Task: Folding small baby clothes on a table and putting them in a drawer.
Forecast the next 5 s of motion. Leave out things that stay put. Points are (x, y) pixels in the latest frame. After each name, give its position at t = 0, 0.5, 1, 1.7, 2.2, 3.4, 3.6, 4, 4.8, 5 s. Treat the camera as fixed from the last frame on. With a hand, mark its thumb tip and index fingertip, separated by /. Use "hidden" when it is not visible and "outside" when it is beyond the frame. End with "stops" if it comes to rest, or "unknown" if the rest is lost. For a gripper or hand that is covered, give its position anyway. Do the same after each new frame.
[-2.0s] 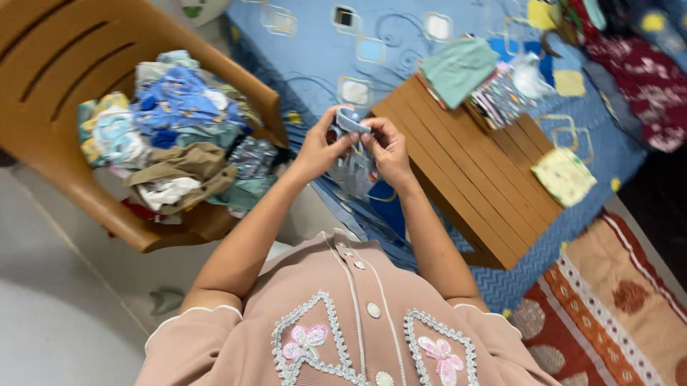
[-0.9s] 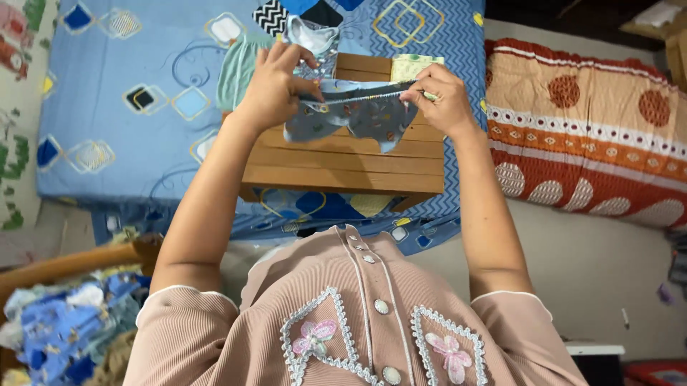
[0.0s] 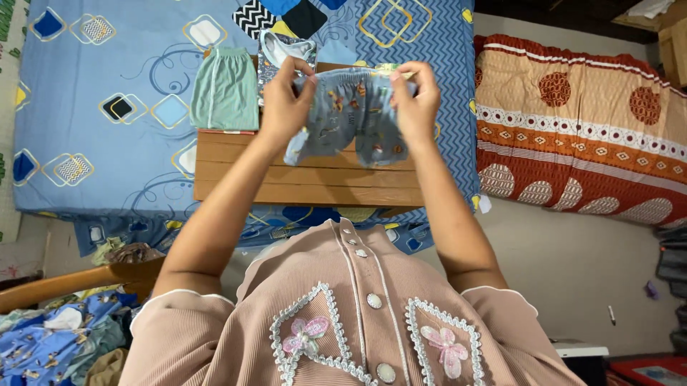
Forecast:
light blue printed baby shorts: (349, 114) (358, 135) (356, 112) (343, 153) (336, 151) (338, 149) (336, 149) (345, 152) (355, 149) (353, 150)
left hand: (317, 81)/(310, 76) (373, 110)/(380, 68) (330, 104)/(334, 88) (319, 160)/(322, 147) (327, 162)/(323, 142) (327, 158)/(324, 137) (321, 156)/(317, 134) (311, 155)/(302, 149) (344, 154)/(326, 150) (348, 151)/(337, 152)
right hand: (390, 75)/(396, 74) (373, 108)/(385, 86) (388, 121)/(387, 111) (371, 132)/(370, 122) (365, 130)/(364, 113) (346, 143)/(349, 128) (352, 134)/(360, 116) (329, 159)/(332, 144) (368, 146)/(375, 135) (367, 144)/(373, 134)

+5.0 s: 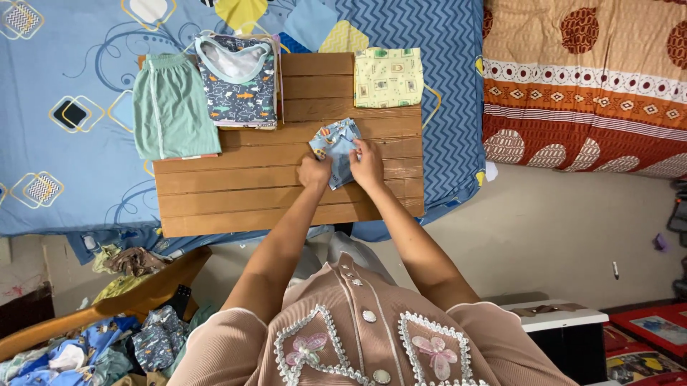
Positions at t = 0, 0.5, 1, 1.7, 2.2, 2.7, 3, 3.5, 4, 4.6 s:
light blue printed baby shorts: (337, 151) (329, 144) (326, 152) (387, 73) (390, 80) (381, 78) stops
stack of folded baby shirts with shark-print top: (240, 80) (240, 80) (240, 80) (240, 80) (240, 80) (236, 80) (238, 81) (255, 107) (389, 149) (603, 356)
left hand: (330, 159)/(318, 158) (346, 184)/(338, 158) (311, 159)/(314, 164) (370, 74)/(359, 60) (344, 98)/(334, 76) (211, 100)/(179, 86) (221, 96)/(209, 88) (232, 111)/(251, 117) (350, 151)/(370, 113) (556, 299)/(593, 314)
right hand: (350, 151)/(357, 137) (363, 135)/(340, 137) (350, 150)/(343, 151) (413, 87)/(413, 76) (406, 96)/(419, 73) (267, 91)/(283, 73) (242, 87)/(250, 85) (265, 108)/(263, 110) (405, 171)/(396, 161) outside

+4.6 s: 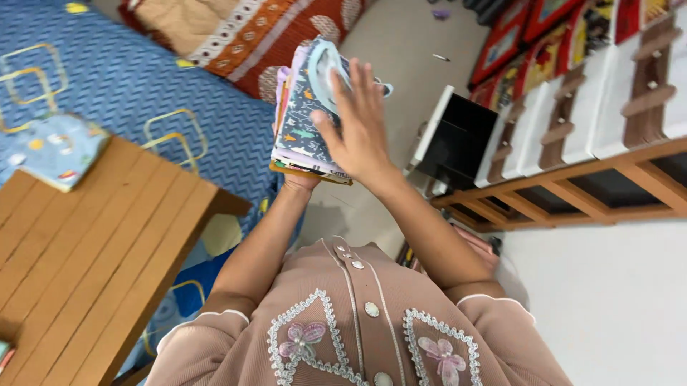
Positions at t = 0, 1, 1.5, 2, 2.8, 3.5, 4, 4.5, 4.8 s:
stack of folded baby shirts with shark-print top: (317, 113) (474, 49) (516, 20) (539, 18) (545, 11) (554, 27) (550, 30) (572, 42) (575, 43)
white drawer with brown strap handle: (558, 120) (558, 120) (558, 120) (563, 110) (550, 84) (552, 94) (567, 91) (607, 103) (619, 100)
left hand: (276, 119)/(306, 99) (445, 35)/(470, 43) (492, 1)/(513, 13) (520, 2)/(535, 12) (528, 0)/(544, 13) (533, 14)/(547, 27) (533, 20)/(549, 30) (555, 29)/(568, 39) (555, 29)/(570, 38)
right hand: (316, 115)/(338, 68) outside/(508, 8) (588, 39)/(588, 40) (545, 106)/(562, 110) (524, 84)/(536, 93) (523, 98)/(537, 104) (535, 100)/(549, 106) (569, 114)/(582, 120) (578, 115)/(593, 122)

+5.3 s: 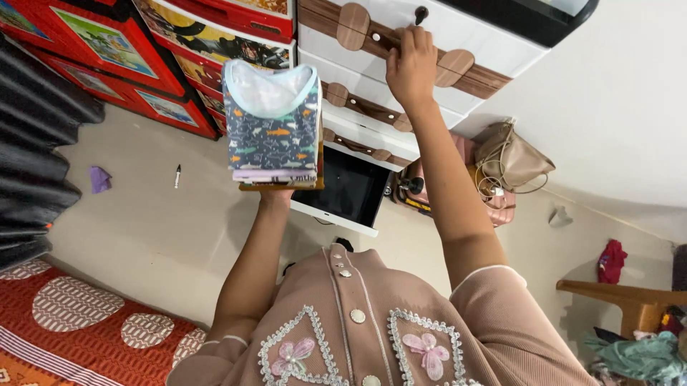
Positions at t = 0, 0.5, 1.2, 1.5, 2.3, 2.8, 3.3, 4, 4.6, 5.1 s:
stack of folded baby shirts with shark-print top: (274, 124) (251, 110) (186, 103) (264, 102) (494, 86) (504, 77) (504, 79) (507, 50) outside (492, 3)
white drawer with brown strap handle and key lock: (408, 48) (398, 84) (386, 156) (375, 139) stops
left hand: (251, 146)/(271, 131) (233, 141)/(263, 111) (185, 151)/(221, 114) (267, 137)/(286, 103) (449, 67)/(464, 82) (479, 66)/(471, 51) (463, 61)/(462, 60) (492, 4)/(511, 33) outside outside
right hand: (394, 50)/(398, 29) (377, 99)/(379, 84) (350, 186)/(356, 168) (377, 218)/(372, 189) (526, 66)/(509, 67) (511, 90)/(571, 33) (488, 119)/(494, 61) (485, 102)/(488, 36) (484, 22)/outside (507, 18)/outside

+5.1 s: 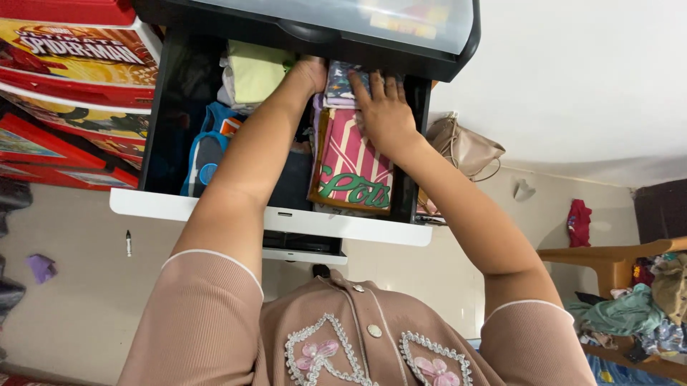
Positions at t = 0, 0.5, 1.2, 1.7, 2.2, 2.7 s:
stack of folded baby shirts with shark-print top: (352, 86) (352, 85) (347, 91) (355, 103) (364, 98) (380, 106)
left hand: (328, 39)/(349, 39) (331, 25)/(354, 30) (331, 24)/(346, 27) (340, 72)/(341, 88) (360, 72)/(352, 61) (367, 97)/(353, 77)
right hand: (361, 117)/(353, 71) (368, 111)/(361, 80) (359, 112)/(352, 56) (342, 82)/(354, 75) (355, 99)/(368, 92) (371, 145)/(378, 112)

